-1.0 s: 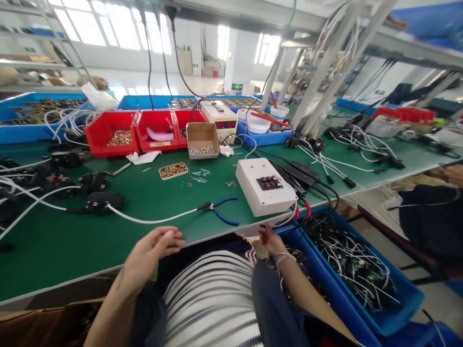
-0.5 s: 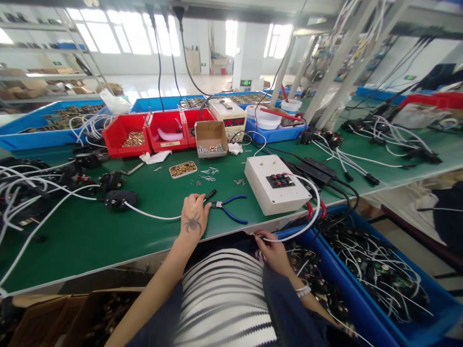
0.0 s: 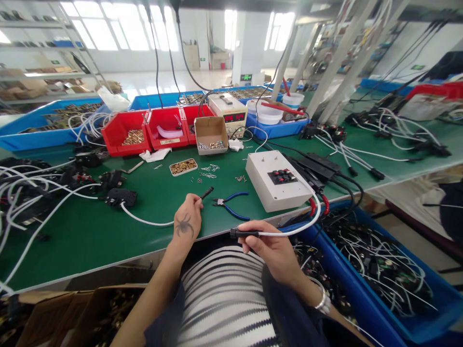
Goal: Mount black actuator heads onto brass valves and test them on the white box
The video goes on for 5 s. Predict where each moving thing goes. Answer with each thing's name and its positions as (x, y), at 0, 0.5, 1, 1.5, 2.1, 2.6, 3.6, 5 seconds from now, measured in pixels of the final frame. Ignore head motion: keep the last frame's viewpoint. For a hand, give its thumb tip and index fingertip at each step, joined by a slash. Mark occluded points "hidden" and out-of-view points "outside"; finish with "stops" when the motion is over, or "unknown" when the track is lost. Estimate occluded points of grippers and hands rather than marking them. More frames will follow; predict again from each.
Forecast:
black actuator head with white cable: (122, 198) (135, 209) (135, 209) (136, 209) (138, 210) (132, 211) (154, 206) (207, 257)
white test cable with black connector: (293, 231) (295, 230) (295, 228) (296, 226) (297, 225) (296, 225) (273, 230) (273, 230)
left hand: (203, 199)/(202, 202) (219, 237)/(222, 233) (221, 243)/(223, 240) (222, 243)/(225, 241) (226, 243)/(230, 242) (230, 253)/(231, 246) (159, 213)/(140, 199) (221, 288)/(207, 228)
right hand: (246, 235)/(239, 228) (274, 234)/(261, 227) (272, 232)/(259, 228) (271, 232)/(260, 228) (267, 233)/(256, 231) (271, 267)/(268, 269) (269, 138)/(269, 148) (232, 220)/(187, 243)

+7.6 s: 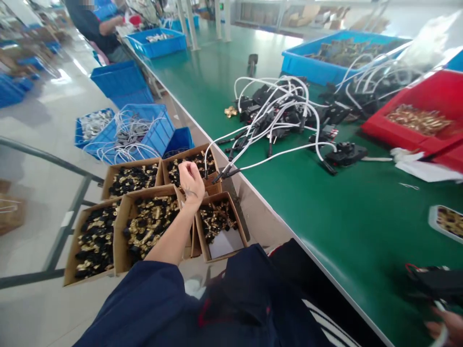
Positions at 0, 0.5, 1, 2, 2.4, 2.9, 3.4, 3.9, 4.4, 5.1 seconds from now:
black actuator head with white cable: hidden (413, 271) (413, 271) (413, 271) (413, 271) (434, 280) outside hidden outside hidden

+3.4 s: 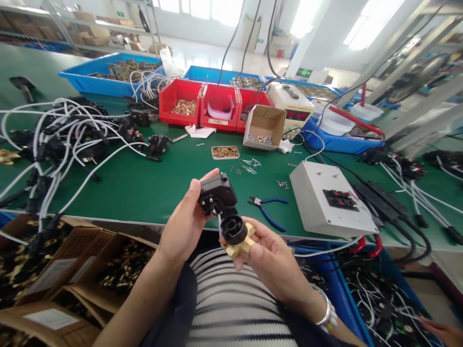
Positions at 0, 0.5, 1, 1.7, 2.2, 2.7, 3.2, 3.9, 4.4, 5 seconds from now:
black actuator head with white cable: (217, 196) (215, 201) (217, 203) (236, 227) (213, 200) (222, 202) (223, 204) (232, 209) (237, 199) (265, 221)
brass valve with black collar: (237, 236) (239, 245) (241, 250) (263, 254) (234, 240) (235, 242) (236, 242) (241, 239) (246, 231) (280, 263)
left hand: (197, 174)/(218, 173) (190, 186)/(209, 175) (192, 189)/(212, 179) (252, 251)/(218, 184) (189, 189)/(205, 175) (203, 203)/(212, 177) (203, 206)/(214, 178) (222, 218)/(228, 180) (243, 236)/(228, 185) (276, 265)/(259, 206)
right hand: (250, 246)/(235, 223) (240, 264)/(239, 226) (236, 266)/(237, 231) (237, 247)/(228, 219) (244, 257)/(230, 224) (247, 252)/(229, 224) (249, 253)/(232, 225) (244, 248)/(239, 211) (256, 225)/(244, 200) (313, 199)/(273, 201)

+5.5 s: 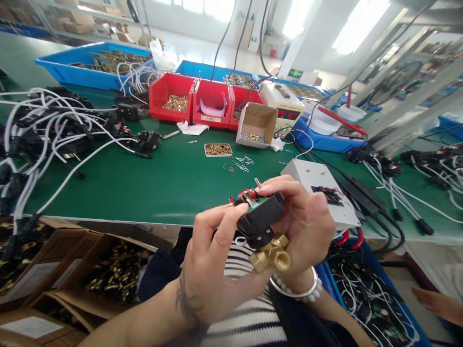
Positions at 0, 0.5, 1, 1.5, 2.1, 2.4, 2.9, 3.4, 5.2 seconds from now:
black actuator head with white cable: (259, 216) (215, 193) (214, 194) (216, 193) (224, 199) (231, 208) (235, 212) (235, 214) (226, 197)
brass valve with black collar: (271, 254) (226, 204) (225, 206) (226, 206) (236, 222) (243, 238) (247, 243) (247, 245) (233, 214)
blue-handled cutting pliers: (257, 204) (257, 204) (257, 204) (257, 204) (257, 204) hidden hidden hidden (331, 164)
small metal retaining clip: hidden hidden hidden (248, 169) (245, 195) (240, 215) (238, 221) (237, 224) (229, 205)
left hand: (264, 249)/(250, 201) (225, 209)/(211, 186) (225, 212)/(210, 186) (226, 213)/(211, 186) (232, 226)/(217, 186) (239, 239)/(225, 191) (244, 244)/(229, 195) (244, 249)/(231, 197) (234, 218)/(224, 188)
right hand: (306, 183)/(262, 195) (249, 163)/(249, 161) (240, 167)/(244, 165) (245, 166)/(249, 168) (253, 189)/(246, 186) (250, 210)/(251, 212) (255, 212)/(249, 220) (249, 213)/(247, 220) (289, 181)/(280, 159)

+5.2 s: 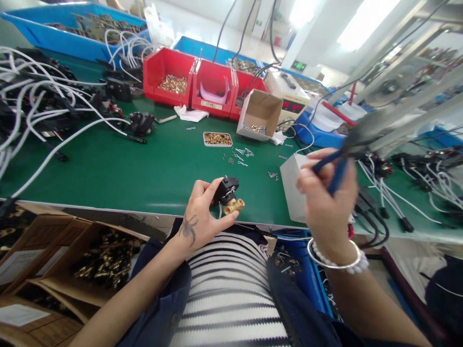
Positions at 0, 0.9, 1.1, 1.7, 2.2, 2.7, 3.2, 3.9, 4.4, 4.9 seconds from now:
blue-handled cutting pliers: (341, 159) (281, 176) (256, 196) (332, 165) (265, 188) (235, 190) (229, 195) (298, 177) (260, 198) (325, 172)
left hand: (234, 210)/(225, 179) (236, 213)/(228, 181) (235, 214)/(228, 181) (235, 214)/(229, 181) (236, 214)/(229, 183) (235, 213)/(228, 185) (233, 213)/(230, 186) (233, 212)/(227, 196) stops
right hand: (296, 175)/(288, 151) (273, 183)/(269, 178) (273, 187)/(270, 182) (293, 175)/(290, 171) (259, 193)/(258, 189) (241, 194)/(230, 188) (241, 194)/(227, 189) (281, 191)/(275, 176) (268, 202)/(258, 195) (293, 182)/(290, 174)

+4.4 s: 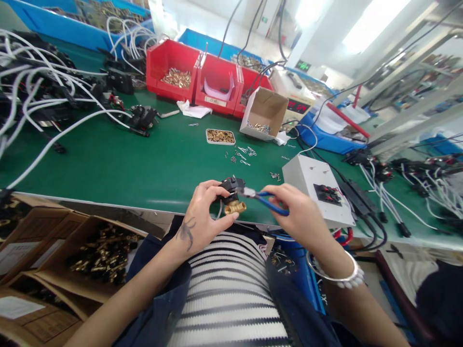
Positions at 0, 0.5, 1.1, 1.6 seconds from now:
blue-handled cutting pliers: (263, 198) (333, 174) (283, 185) (292, 180)
right hand: (272, 202)/(262, 194) (299, 183)/(296, 174) (281, 191)/(274, 183) (284, 186)/(280, 178)

